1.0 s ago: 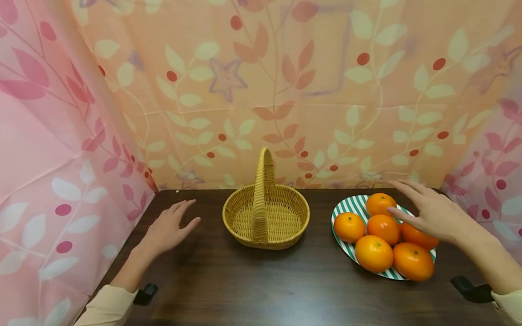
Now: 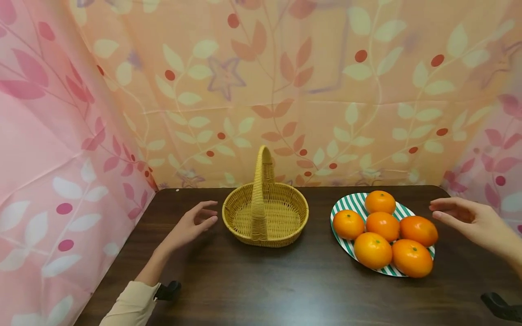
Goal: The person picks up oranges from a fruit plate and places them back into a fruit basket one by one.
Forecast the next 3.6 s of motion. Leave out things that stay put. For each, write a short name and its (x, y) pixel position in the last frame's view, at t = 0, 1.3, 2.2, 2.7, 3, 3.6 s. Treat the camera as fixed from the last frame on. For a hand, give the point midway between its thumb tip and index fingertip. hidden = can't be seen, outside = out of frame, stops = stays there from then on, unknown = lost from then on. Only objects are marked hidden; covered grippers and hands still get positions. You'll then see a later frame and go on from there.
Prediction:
deep orange mandarin: (418, 232) (418, 232) (420, 207) (395, 194) (384, 189) (347, 184)
left hand: (215, 213) (224, 221) (226, 216) stops
right hand: (436, 212) (422, 227) (426, 204) (400, 192) (389, 186) (353, 182)

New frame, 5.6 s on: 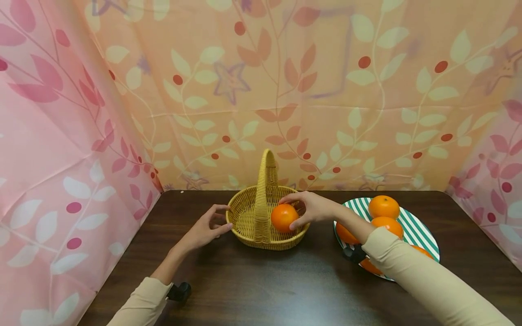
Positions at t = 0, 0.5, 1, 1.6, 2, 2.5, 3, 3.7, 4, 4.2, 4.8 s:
deep orange mandarin: (285, 218) (260, 218) stops
large orange mandarin: (418, 260) (418, 260) (418, 260) (418, 260) (418, 260) (418, 260) (416, 263) (427, 248) (425, 236) (419, 227) (396, 208)
right hand: (283, 217) (316, 198) (369, 191) (408, 205) (421, 223) (428, 247) (421, 259) (433, 246) (430, 234) (425, 225) (401, 207)

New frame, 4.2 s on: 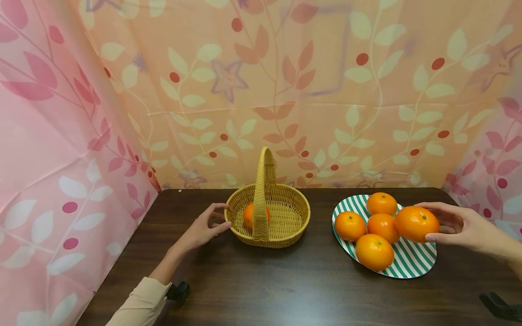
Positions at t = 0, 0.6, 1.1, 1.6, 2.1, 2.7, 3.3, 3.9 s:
large orange mandarin: (417, 224) (394, 205) (372, 197) (350, 193) (328, 194) (302, 201) (283, 216) (282, 224)
right hand: (423, 222) (399, 204) (377, 197) (354, 193) (332, 193) (303, 201) (283, 216) (282, 219)

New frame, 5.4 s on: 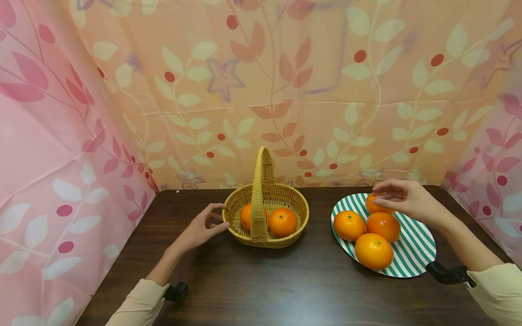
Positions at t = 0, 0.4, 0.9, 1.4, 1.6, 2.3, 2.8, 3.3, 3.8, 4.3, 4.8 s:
yellowish orange mandarin: (374, 251) (374, 251) (374, 251) (374, 251) (374, 251) (373, 251) (374, 252) (377, 247) (375, 223) (356, 207) (333, 196)
right hand: (375, 198) (387, 212) (397, 230) (390, 241) (388, 244) (377, 253) (377, 253) (383, 248) (382, 224) (363, 207) (338, 194)

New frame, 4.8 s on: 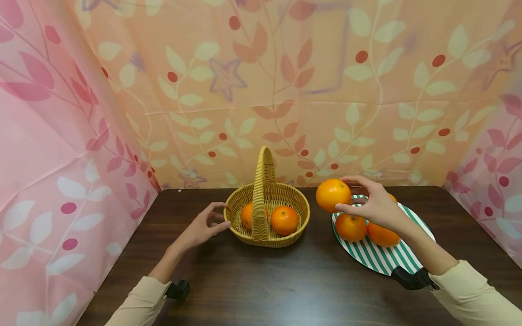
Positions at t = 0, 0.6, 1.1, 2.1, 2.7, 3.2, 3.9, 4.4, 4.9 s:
yellowish orange mandarin: (334, 196) (311, 189) (297, 188) (263, 202) stops
right hand: (339, 194) (316, 187) (300, 186) (299, 190) (335, 189) (370, 195) (397, 217) (394, 227) (389, 230)

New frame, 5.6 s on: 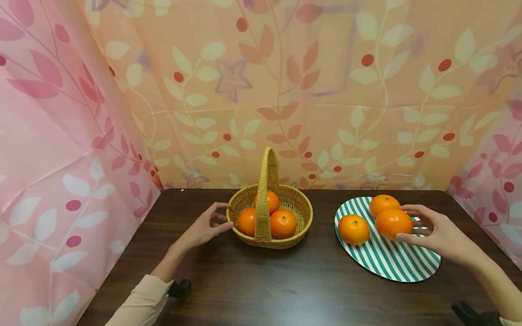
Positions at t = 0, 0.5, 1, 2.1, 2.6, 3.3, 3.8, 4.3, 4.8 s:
smooth orange mandarin: (394, 224) (387, 213) (369, 203) (315, 189) (299, 191) (292, 197) (288, 205) stops
right hand: (400, 224) (393, 214) (375, 204) (318, 189) (302, 190) (294, 195) (309, 192) (344, 192) (361, 206)

